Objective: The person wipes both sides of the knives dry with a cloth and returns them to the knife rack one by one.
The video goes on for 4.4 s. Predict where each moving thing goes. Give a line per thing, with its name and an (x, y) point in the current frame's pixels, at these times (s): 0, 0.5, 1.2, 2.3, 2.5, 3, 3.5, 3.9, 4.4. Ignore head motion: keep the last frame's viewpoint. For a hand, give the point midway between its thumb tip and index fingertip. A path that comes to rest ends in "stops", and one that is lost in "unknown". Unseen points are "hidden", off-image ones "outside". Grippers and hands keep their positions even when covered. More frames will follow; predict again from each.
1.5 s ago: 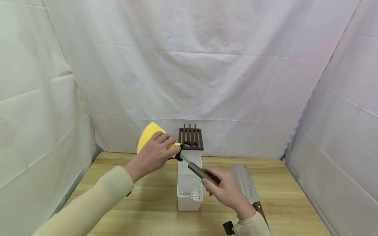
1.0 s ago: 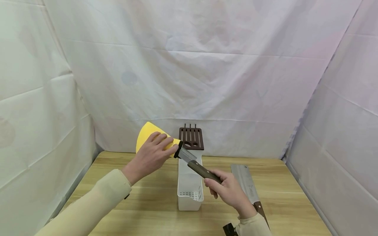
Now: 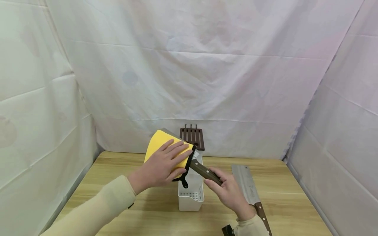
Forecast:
yellow cloth with black trim: (169, 151) (172, 153) (176, 158) (175, 159) (172, 157) (164, 154) (164, 154) (172, 161) (172, 159)
cleaver with dark olive-brown handle: (194, 160) (197, 165) (203, 172) (200, 173) (196, 170) (190, 162) (190, 161) (196, 171) (195, 164)
left hand: (189, 161) (193, 164) (200, 170) (196, 171) (193, 167) (183, 159) (183, 159) (190, 164) (184, 157)

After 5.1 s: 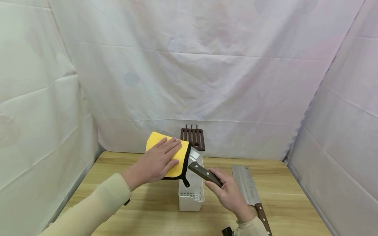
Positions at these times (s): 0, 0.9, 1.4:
yellow cloth with black trim: (168, 155) (175, 163) (167, 156)
cleaver with dark olive-brown handle: (192, 160) (198, 172) (191, 162)
left hand: (180, 154) (188, 160) (180, 152)

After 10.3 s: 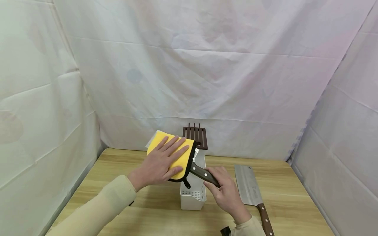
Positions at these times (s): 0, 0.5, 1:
yellow cloth with black trim: (171, 155) (163, 150) (170, 155)
cleaver with dark olive-brown handle: (194, 164) (189, 157) (194, 162)
left hand: (185, 157) (176, 148) (186, 156)

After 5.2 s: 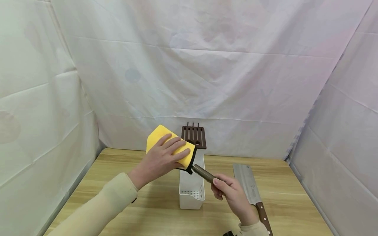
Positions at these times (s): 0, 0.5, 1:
yellow cloth with black trim: (171, 148) (175, 149) (180, 153)
cleaver with dark olive-brown handle: (194, 167) (199, 170) (206, 176)
left hand: (185, 160) (193, 163) (200, 167)

